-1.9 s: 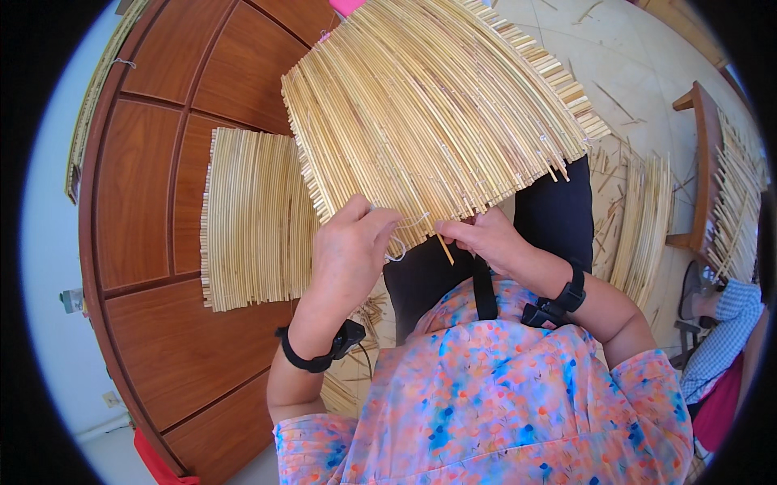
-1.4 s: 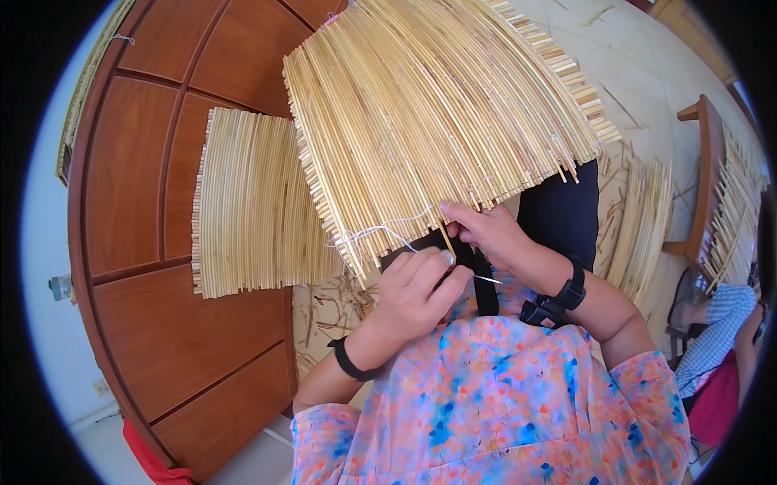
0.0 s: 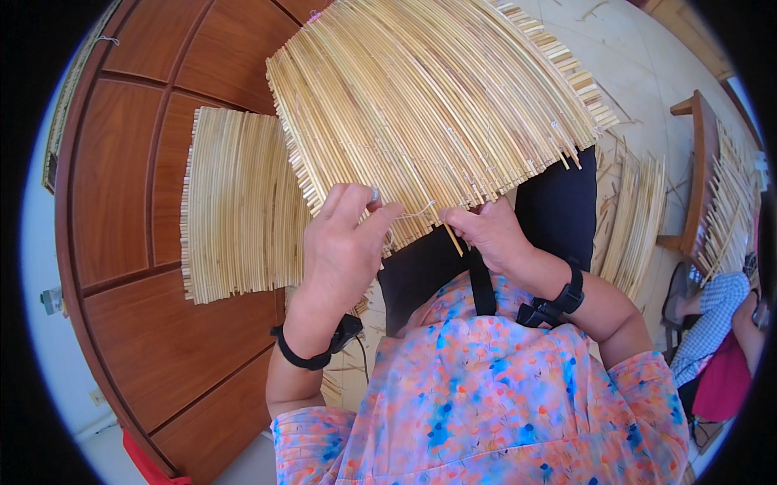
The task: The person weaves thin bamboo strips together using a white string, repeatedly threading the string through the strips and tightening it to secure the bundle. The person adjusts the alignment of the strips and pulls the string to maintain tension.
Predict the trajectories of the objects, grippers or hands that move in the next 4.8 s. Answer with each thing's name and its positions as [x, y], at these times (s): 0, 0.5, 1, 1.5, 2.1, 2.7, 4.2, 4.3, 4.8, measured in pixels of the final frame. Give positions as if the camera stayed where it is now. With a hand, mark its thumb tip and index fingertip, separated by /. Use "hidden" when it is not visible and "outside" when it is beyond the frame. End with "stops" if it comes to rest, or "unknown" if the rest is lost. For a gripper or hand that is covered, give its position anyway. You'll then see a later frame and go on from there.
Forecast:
white string: [413, 215] [419, 213] [428, 208] hidden hidden hidden [380, 201] [381, 209] [383, 217]
metal sewing needle: hidden hidden hidden hidden hidden hidden [404, 276] [427, 283] [445, 275]
left hand: [377, 225]/[395, 206] [382, 230]/[400, 210] [400, 230]/[398, 223] [417, 224]/[416, 217] [421, 224]/[421, 218] [413, 213]/[409, 214] [398, 282]/[393, 280] [416, 290]/[414, 290] [434, 277]/[428, 272]
right hand: [438, 214]/[437, 197] [438, 214]/[435, 197] [435, 212]/[430, 196] [432, 210]/[427, 202] [435, 215]/[433, 221] [431, 214]/[430, 212] [435, 194]/[451, 211] stops

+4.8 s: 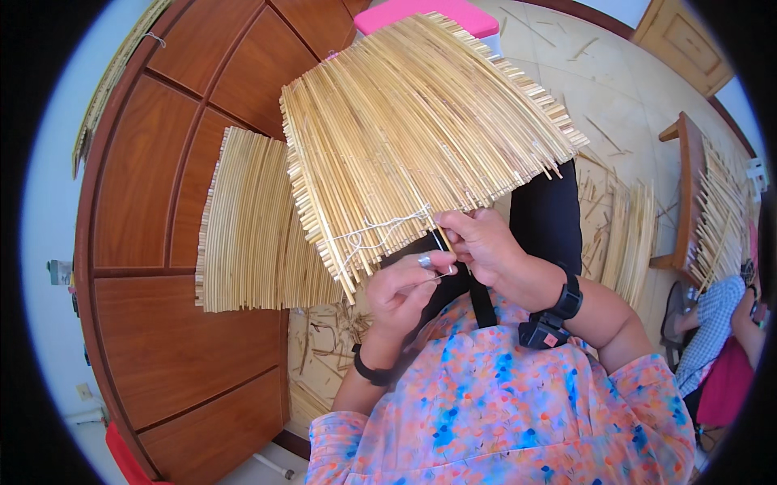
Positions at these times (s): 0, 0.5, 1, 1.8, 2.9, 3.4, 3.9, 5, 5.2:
white string: [388, 224] [403, 251] [403, 281] [415, 293] [404, 286] stops
left hand: [432, 279]/[427, 272] [361, 327]/[362, 330] [376, 360]/[376, 365] [377, 374]/[376, 378] [391, 330]/[388, 326] [401, 234]/[404, 225] [394, 231]/[400, 221] stops
right hand: [434, 213]/[446, 228] [427, 217]/[437, 231] [427, 222]/[434, 234] [438, 226]/[447, 240] [443, 221]/[449, 228] [439, 229]/[440, 228] [438, 232]/[435, 224] stops

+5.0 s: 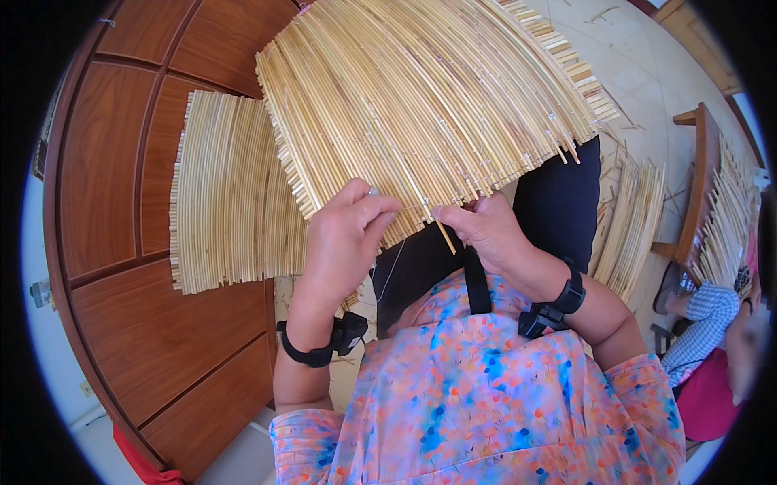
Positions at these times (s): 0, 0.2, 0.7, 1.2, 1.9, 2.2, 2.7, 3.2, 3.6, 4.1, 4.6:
bamboo strip mat: [413, 103] [415, 102] [415, 103] [415, 110] [413, 115] [411, 109] [408, 108] [290, 22] hidden hidden hidden
white string: [387, 275] [388, 274] [389, 274] [424, 264] [469, 249] [402, 247] [394, 269] [360, 274] hidden hidden hidden
metal sewing needle: hidden hidden hidden [484, 273] [480, 257] [466, 302] [408, 290] [342, 245] hidden hidden hidden
left hand: [386, 216]/[391, 206] [380, 216]/[387, 205] [385, 218]/[389, 209] [456, 270]/[463, 265] [447, 263]/[455, 254] [438, 291]/[441, 287] [409, 306]/[406, 308] [333, 271]/[315, 275] [180, 26]/[169, 12] unknown
right hand: [432, 211]/[427, 194] [433, 210]/[429, 195] [433, 209]/[430, 198] [440, 199]/[441, 205] [444, 200]/[447, 204] [459, 208]/[457, 216] [462, 198]/[443, 183] [417, 32]/outside unknown

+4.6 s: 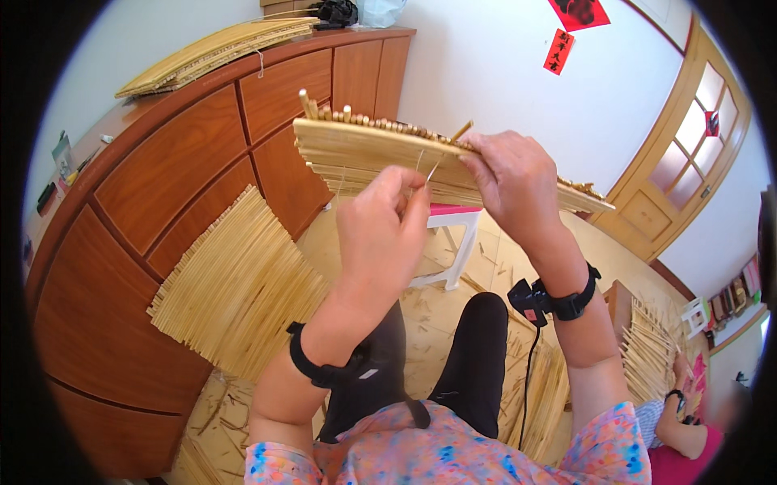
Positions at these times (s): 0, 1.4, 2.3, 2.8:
bamboo strip mat: [425, 160] [419, 273] stops
left hand: [420, 193]/[417, 192] [397, 349]/[397, 361] [399, 353]/[403, 356] [400, 356]/[403, 353]
right hand: [467, 160]/[467, 143] [431, 353]/[424, 334] [429, 357]/[421, 337] [428, 361]/[421, 343]

